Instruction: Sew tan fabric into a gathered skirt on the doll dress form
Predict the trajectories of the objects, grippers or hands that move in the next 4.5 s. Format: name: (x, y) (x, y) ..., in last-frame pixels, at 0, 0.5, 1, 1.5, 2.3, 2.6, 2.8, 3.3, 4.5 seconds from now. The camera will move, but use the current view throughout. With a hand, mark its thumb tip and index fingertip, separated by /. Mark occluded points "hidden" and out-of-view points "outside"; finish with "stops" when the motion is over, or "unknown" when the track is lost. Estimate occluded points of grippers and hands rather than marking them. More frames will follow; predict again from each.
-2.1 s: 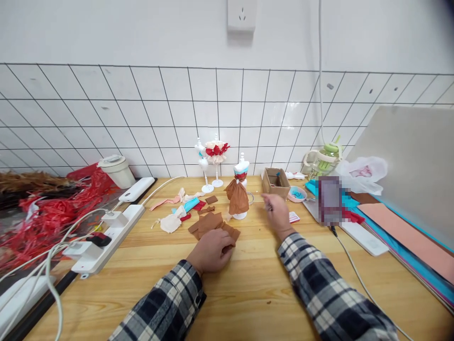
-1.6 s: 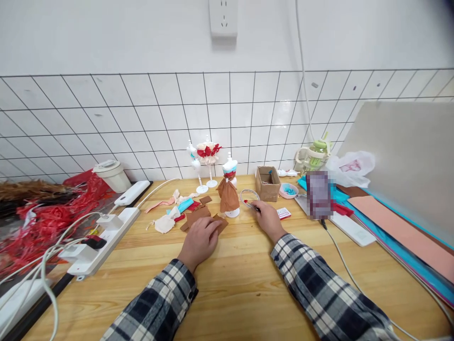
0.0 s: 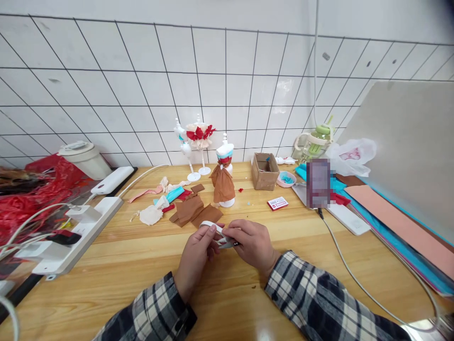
white tape roll: (216, 234) (198, 211) (199, 211) (201, 214) (202, 214) (202, 214) (199, 215) (198, 215) (205, 218)
small black thread snips: (231, 242) (235, 238) (227, 234) (225, 235) (225, 234) (225, 235) (225, 235) (224, 235) (239, 230)
left hand: (217, 226)/(224, 229) (208, 222)/(206, 217) (216, 227)/(209, 215) (219, 229)/(212, 216) (223, 232)/(214, 216) (223, 232)/(214, 214) (222, 231)/(212, 212) (221, 230)/(210, 210) (225, 235)/(216, 214)
right hand: (232, 238)/(222, 234) (231, 239)/(222, 229) (229, 234)/(231, 245) (228, 236)/(230, 244) (227, 235)/(228, 242) (227, 235)/(229, 242) (226, 235)/(229, 242) (226, 235)/(230, 245) (228, 237)/(229, 239)

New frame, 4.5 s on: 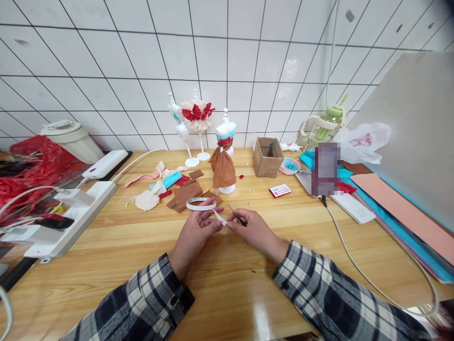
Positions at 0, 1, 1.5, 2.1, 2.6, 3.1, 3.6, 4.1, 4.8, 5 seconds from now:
small black thread snips: (238, 217) (226, 223) (225, 223) (225, 223) (225, 223) (241, 213) (241, 213) (241, 212) (239, 214) (238, 216)
left hand: (223, 222)/(214, 200) (219, 218)/(209, 198) (221, 218)/(208, 196) (223, 221)/(210, 196) (221, 218)/(211, 197) (217, 214)/(205, 196) (227, 224)/(213, 199) (224, 220)/(211, 197) (223, 218)/(210, 197) (220, 214)/(205, 196)
right hand: (227, 224)/(228, 225) (230, 218)/(230, 236) (228, 221)/(231, 235) (227, 221)/(229, 234) (227, 221)/(229, 234) (230, 218)/(229, 212) (233, 217)/(233, 218) (232, 218)/(231, 218) (231, 219)/(228, 216) (229, 220)/(226, 205)

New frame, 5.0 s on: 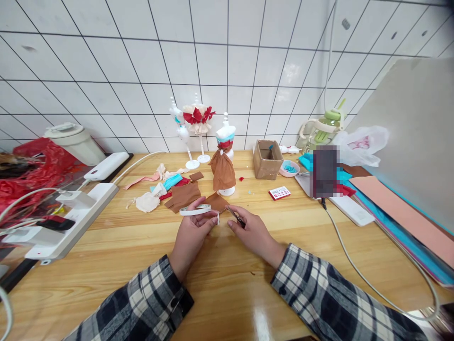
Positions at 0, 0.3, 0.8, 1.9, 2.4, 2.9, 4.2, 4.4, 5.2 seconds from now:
white tape roll: (195, 209) (193, 210) (193, 210) (195, 212) (197, 212) (195, 211) (200, 214) (201, 213) (207, 215)
small black thread snips: (238, 218) (240, 217) (221, 225) (223, 221) (224, 220) (223, 220) (224, 221) (225, 222) (237, 221)
left hand: (220, 216)/(206, 198) (219, 216)/(204, 197) (215, 213)/(204, 197) (219, 217)/(207, 201) (219, 218)/(209, 202) (218, 217)/(207, 203) (224, 221)/(211, 210) (224, 222)/(212, 209) (230, 230)/(220, 211)
right hand: (229, 222)/(226, 207) (230, 219)/(230, 210) (224, 230)/(228, 235) (226, 224)/(228, 230) (225, 223)/(227, 229) (226, 223)/(228, 228) (225, 224)/(228, 231) (226, 224)/(228, 231) (229, 223)/(229, 224)

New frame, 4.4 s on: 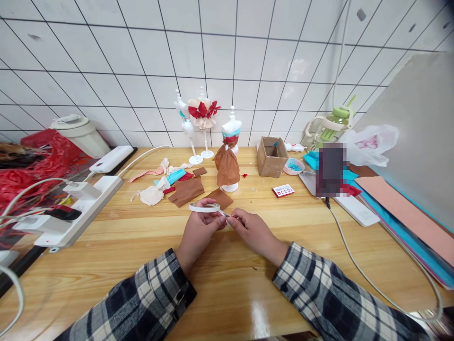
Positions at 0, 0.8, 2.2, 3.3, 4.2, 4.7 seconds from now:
white tape roll: (204, 207) (210, 209) (215, 199) (204, 184) (192, 201) (193, 202)
small black thread snips: (228, 217) (240, 217) (239, 218) (226, 218) (228, 217) (230, 217)
left hand: (227, 217)/(215, 204) (234, 225)/(224, 206) (230, 217)/(216, 193) (223, 213)/(200, 187) (225, 214)/(206, 187) (226, 216)/(205, 187)

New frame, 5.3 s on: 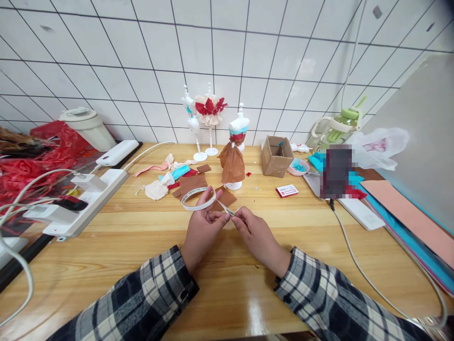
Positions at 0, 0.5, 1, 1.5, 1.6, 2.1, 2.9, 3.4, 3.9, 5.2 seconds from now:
white tape roll: (199, 198) (206, 200) (204, 200) (204, 199) (199, 198) (199, 198) (202, 200) (203, 200) (204, 201) (209, 201)
small black thread snips: (233, 215) (254, 197) (247, 215) (251, 209) (252, 210) (231, 216) (232, 215) (233, 216) (249, 213) (248, 213)
left hand: (232, 214)/(210, 184) (236, 221)/(219, 188) (235, 220)/(216, 187) (235, 220)/(217, 188) (231, 214)/(213, 186) (231, 217)/(214, 186) (235, 219)/(219, 190) (235, 219)/(217, 189) (236, 222)/(216, 188) (234, 216)/(221, 190)
right hand: (233, 219)/(236, 224) (252, 200)/(251, 200) (237, 220)/(236, 215) (242, 214)/(241, 196) (243, 213)/(241, 203) (234, 222)/(234, 227) (234, 221)/(235, 225) (236, 218)/(237, 223) (240, 214)/(241, 208) (239, 217)/(238, 216)

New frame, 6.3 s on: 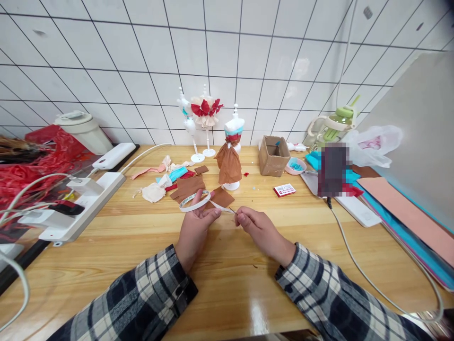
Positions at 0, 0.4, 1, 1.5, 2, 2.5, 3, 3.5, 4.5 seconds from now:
left hand: (221, 208)/(200, 187) (223, 210)/(203, 187) (220, 209)/(200, 187) (220, 209)/(200, 187) (219, 209)/(201, 189) (219, 209)/(200, 188) (221, 210)/(203, 189) (227, 216)/(206, 187) (225, 213)/(201, 187)
right hand: (237, 215)/(237, 226) (232, 218)/(237, 230) (233, 217)/(237, 225) (234, 218)/(234, 224) (234, 216)/(236, 226) (232, 222)/(235, 215) (233, 221)/(232, 219) (236, 218)/(234, 219) (230, 220)/(232, 228)

